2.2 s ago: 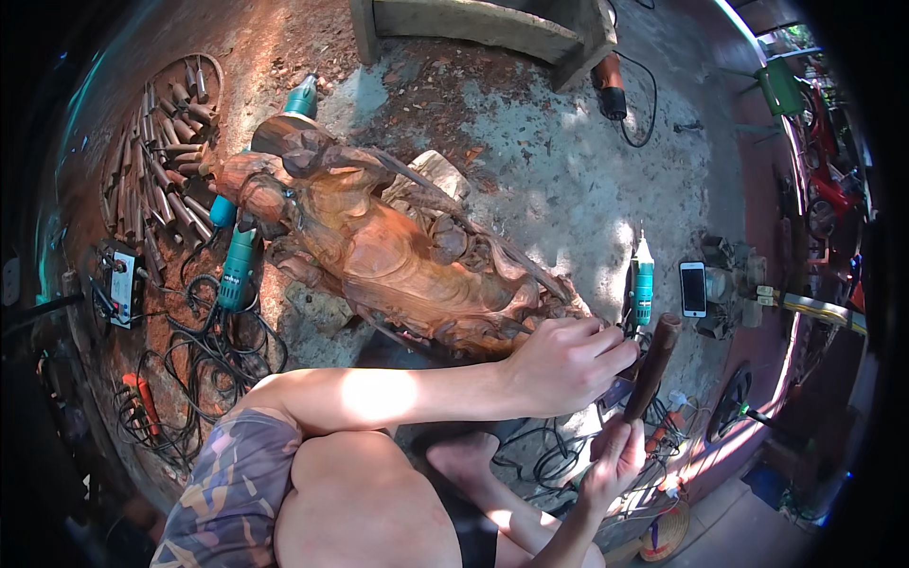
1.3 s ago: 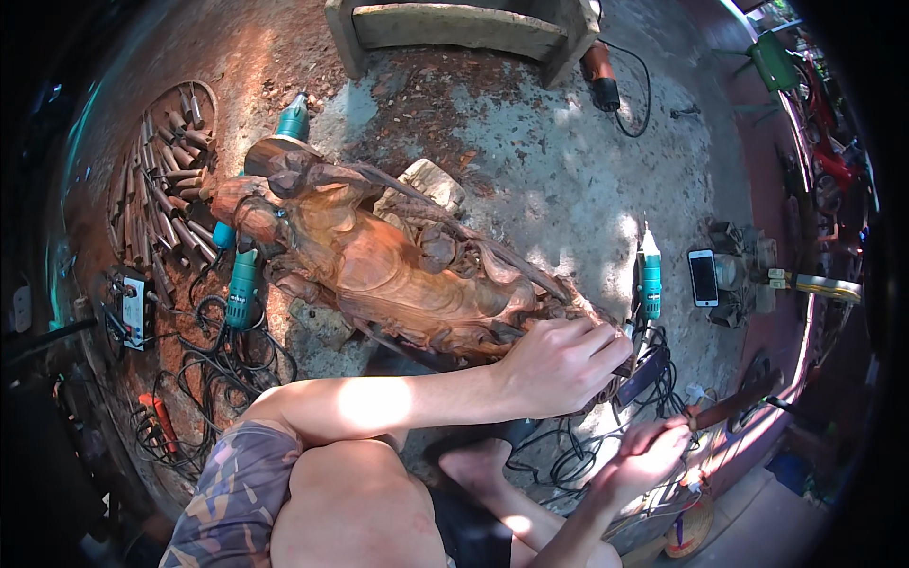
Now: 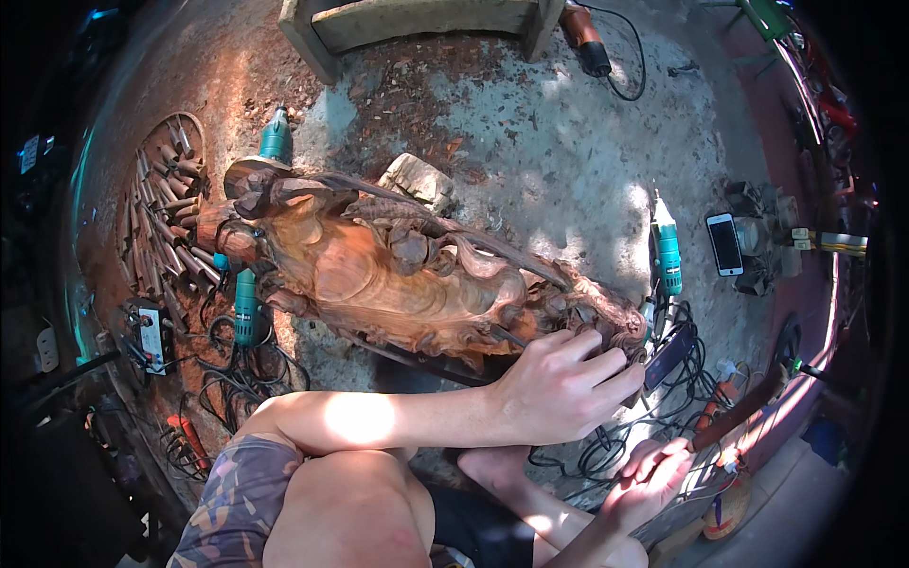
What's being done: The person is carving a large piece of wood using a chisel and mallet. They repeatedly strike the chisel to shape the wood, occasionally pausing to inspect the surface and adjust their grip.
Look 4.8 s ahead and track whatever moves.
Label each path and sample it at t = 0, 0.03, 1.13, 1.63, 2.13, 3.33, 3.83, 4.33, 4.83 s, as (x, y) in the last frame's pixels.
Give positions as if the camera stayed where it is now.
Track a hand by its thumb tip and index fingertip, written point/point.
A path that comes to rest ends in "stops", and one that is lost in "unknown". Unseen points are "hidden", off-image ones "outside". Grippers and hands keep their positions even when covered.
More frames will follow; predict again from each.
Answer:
dark wooden stick mallet: (733, 416) (738, 421) (719, 389) (710, 439) (721, 471) (747, 388) (755, 392) (754, 363) (802, 386)
wooden-handled carving chisel: (623, 393) (623, 392) (614, 383) (610, 406) (605, 407) (617, 371) (618, 361) (631, 363) (604, 252)
left hand: (607, 398)/(628, 370) (605, 400)/(627, 371) (598, 389)/(618, 360) (592, 409)/(612, 383) (586, 407)/(607, 387) (605, 379)/(620, 343) (608, 370)/(621, 335) (622, 370)/(635, 332) (656, 288)/(635, 273)
right hand: (679, 453)/(657, 450) (682, 457)/(660, 454) (671, 436)/(649, 437) (660, 445)/(631, 444) (648, 463)/(621, 465) (690, 435)/(658, 445) (691, 425)/(670, 432) (706, 411)/(682, 410) (753, 434)/(736, 422)

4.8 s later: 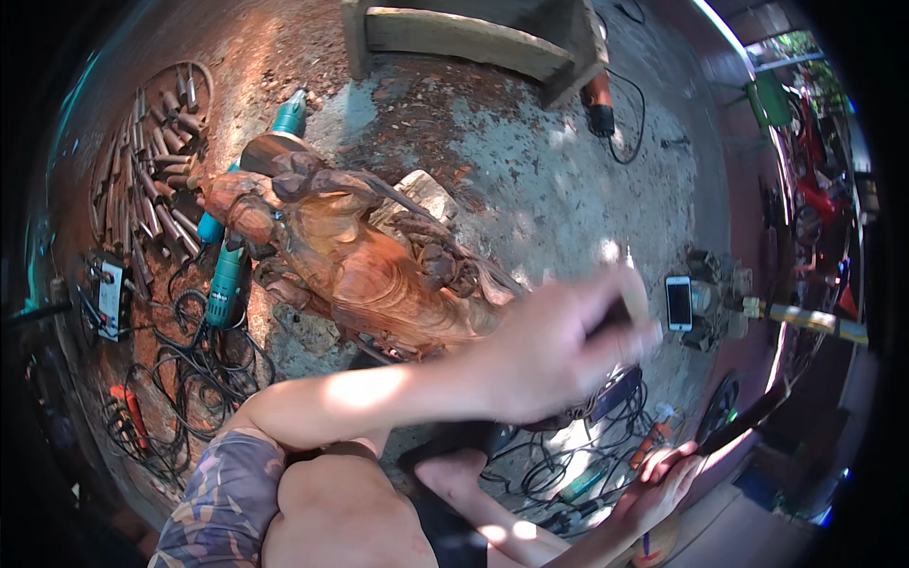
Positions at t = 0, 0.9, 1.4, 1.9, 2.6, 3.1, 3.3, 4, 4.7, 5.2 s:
dark wooden stick mallet: (741, 423) (641, 228) (733, 247) (792, 304) (773, 333) (614, 333) (741, 335) (606, 332) (717, 383) (762, 430)
wooden-handled carving chisel: (618, 307) (535, 276) (555, 304) (567, 305) (562, 308) (568, 337) (572, 312) (565, 336) (590, 359) (605, 384)
left hand: (651, 337)/(638, 325) (560, 292)/(541, 301) (569, 332)/(559, 334) (584, 329)/(564, 333) (578, 336)/(560, 335) (591, 360)/(570, 351) (592, 346)/(570, 343) (590, 367)/(573, 350) (598, 383)/(592, 355) (604, 388)/(606, 365)
right hand: (698, 459)/(683, 450) (677, 363)/(679, 354) (667, 360)/(673, 360) (741, 378)/(717, 365) (732, 401)/(703, 395) (657, 398)/(640, 397) (696, 410)/(671, 412) (642, 399)/(630, 401) (670, 438)/(658, 428) (713, 460)/(698, 446)

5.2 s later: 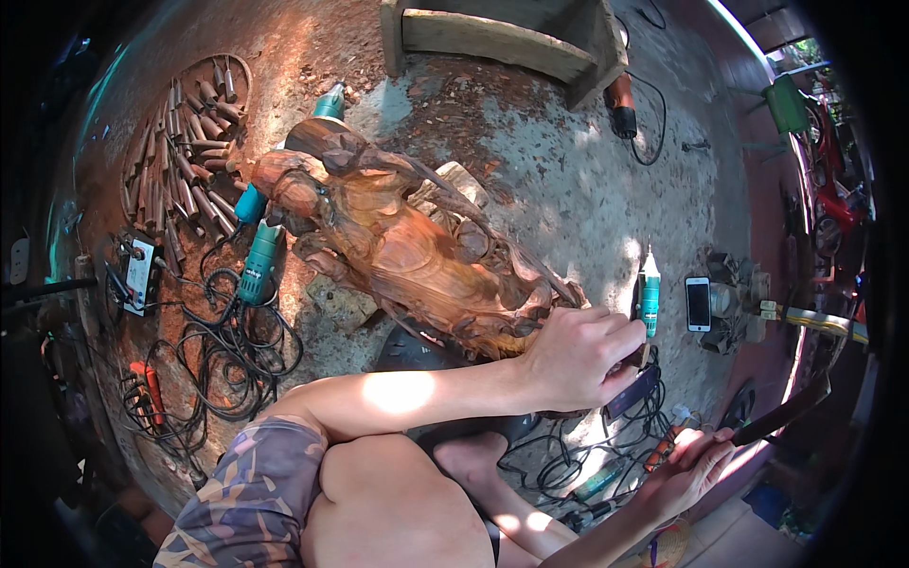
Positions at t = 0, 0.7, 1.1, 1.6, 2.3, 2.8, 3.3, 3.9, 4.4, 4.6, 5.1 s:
dark wooden stick mallet: (775, 417) (668, 358) (767, 403) (651, 355) (724, 384) (662, 348) (654, 358) (714, 423) (626, 403) (675, 438) (658, 436)
wooden-handled carving chisel: (625, 361) (628, 348) (628, 361) (625, 363) (636, 383) (631, 355) (628, 358) (613, 401) (608, 398) (607, 400) (624, 404)
left hand: (623, 365)/(626, 342) (624, 359)/(624, 334) (621, 370)/(621, 347) (616, 370)/(621, 344) (628, 387)/(636, 362) (623, 365)/(636, 334) (622, 370)/(630, 344) (602, 403)/(620, 385) (594, 397)/(612, 377) (597, 398)/(609, 377) (626, 410)/(625, 387)
right hand: (728, 447)/(713, 433) (659, 408)/(642, 413) (721, 429)/(698, 428) (644, 400)/(628, 410) (682, 423)/(673, 415) (663, 399)/(646, 407) (642, 406)/(627, 412) (671, 452)/(653, 447) (599, 432)/(581, 440) (616, 441)/(596, 441) (632, 461)/(631, 435)

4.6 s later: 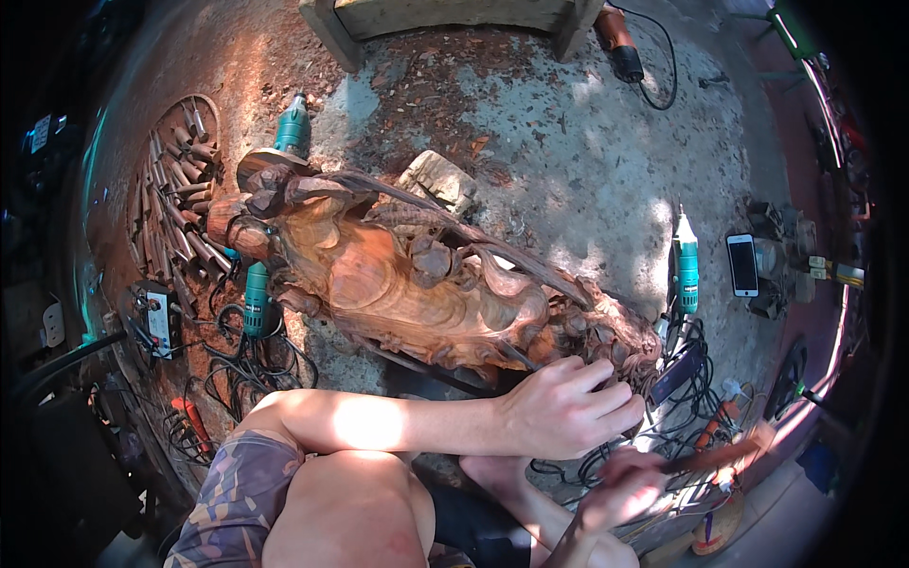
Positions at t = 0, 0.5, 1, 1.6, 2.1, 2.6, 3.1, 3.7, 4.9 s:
dark wooden stick mallet: (710, 459) (689, 457) (668, 455) (743, 428) (795, 416) (794, 413) (791, 398) (758, 374) (673, 372)
wooden-handled carving chisel: (625, 426) (634, 450) (569, 439) (644, 398) (639, 400) (648, 385) (646, 379) (658, 406) (636, 398)
left hand: (613, 422)/(628, 399) (637, 457)/(635, 432) (587, 476)/(583, 444) (643, 403)/(648, 371) (631, 409)/(641, 373) (636, 391)/(646, 357) (634, 385)/(638, 357) (643, 411)/(657, 379) (624, 399)/(636, 367)
right hand: (641, 464)/(620, 460) (660, 481)/(662, 448) (608, 496)/(585, 492) (692, 475)/(674, 471) (727, 457)/(704, 456) (726, 442)/(699, 446) (736, 433)/(699, 443) (712, 424)/(690, 426) (657, 424)/(639, 428)

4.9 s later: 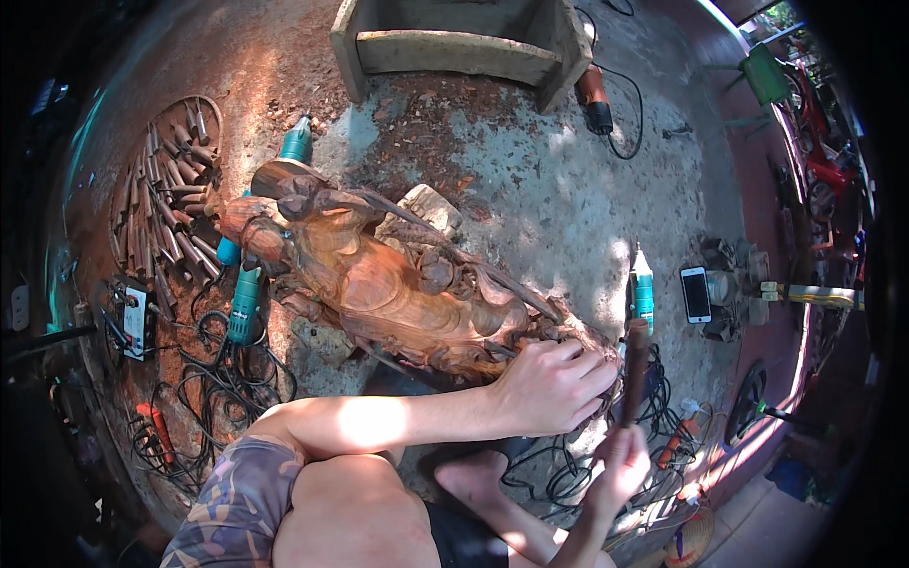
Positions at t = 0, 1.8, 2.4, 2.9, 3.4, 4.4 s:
dark wooden stick mallet: (633, 376) (690, 373) (726, 353) (704, 336) (625, 339) (697, 370)
wooden-handled carving chisel: (604, 393) (603, 366) (605, 359) (600, 358) (598, 356) (591, 366)
left hand: (593, 396)/(602, 367) (596, 372)/(597, 348) (597, 367)/(598, 343) (596, 364)/(596, 339) (594, 364)/(592, 340) (579, 376)/(582, 351)
right hand: (623, 420)/(607, 427) (660, 404)/(637, 415) (679, 394)/(657, 404) (670, 388)/(649, 401) (640, 390)/(618, 404) (630, 403)/(611, 412)

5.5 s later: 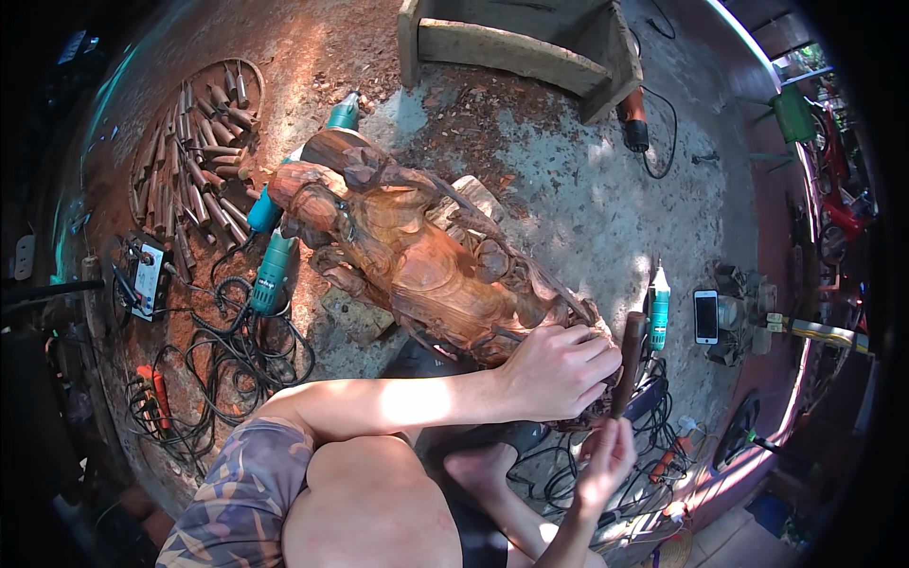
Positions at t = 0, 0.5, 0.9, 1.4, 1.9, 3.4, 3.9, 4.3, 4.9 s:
dark wooden stick mallet: (628, 366) (713, 403) (638, 391) (605, 425) (610, 438) (591, 418) (583, 419) (567, 411) (578, 416)
wooden-handled carving chisel: (608, 378) (609, 375) (549, 316) (373, 271) (412, 253) (389, 243) (378, 252) (378, 253) (374, 247)
large carved wooden statue: (453, 284) (453, 284) (453, 284) (441, 289) (446, 275) (430, 290) (422, 307) stops
left hand: (598, 383)/(606, 360) (593, 378)/(602, 357) (561, 307)/(560, 299) (377, 200)/(379, 217) (386, 192)/(409, 202) (367, 183)/(382, 201) (353, 201)/(366, 206) stops
right hand: (632, 418)/(611, 426) (641, 419)/(621, 420) (605, 435)/(585, 436) (571, 459)/(549, 458) (575, 471)/(555, 470) (566, 459)/(549, 449) (562, 458)/(541, 450) stops

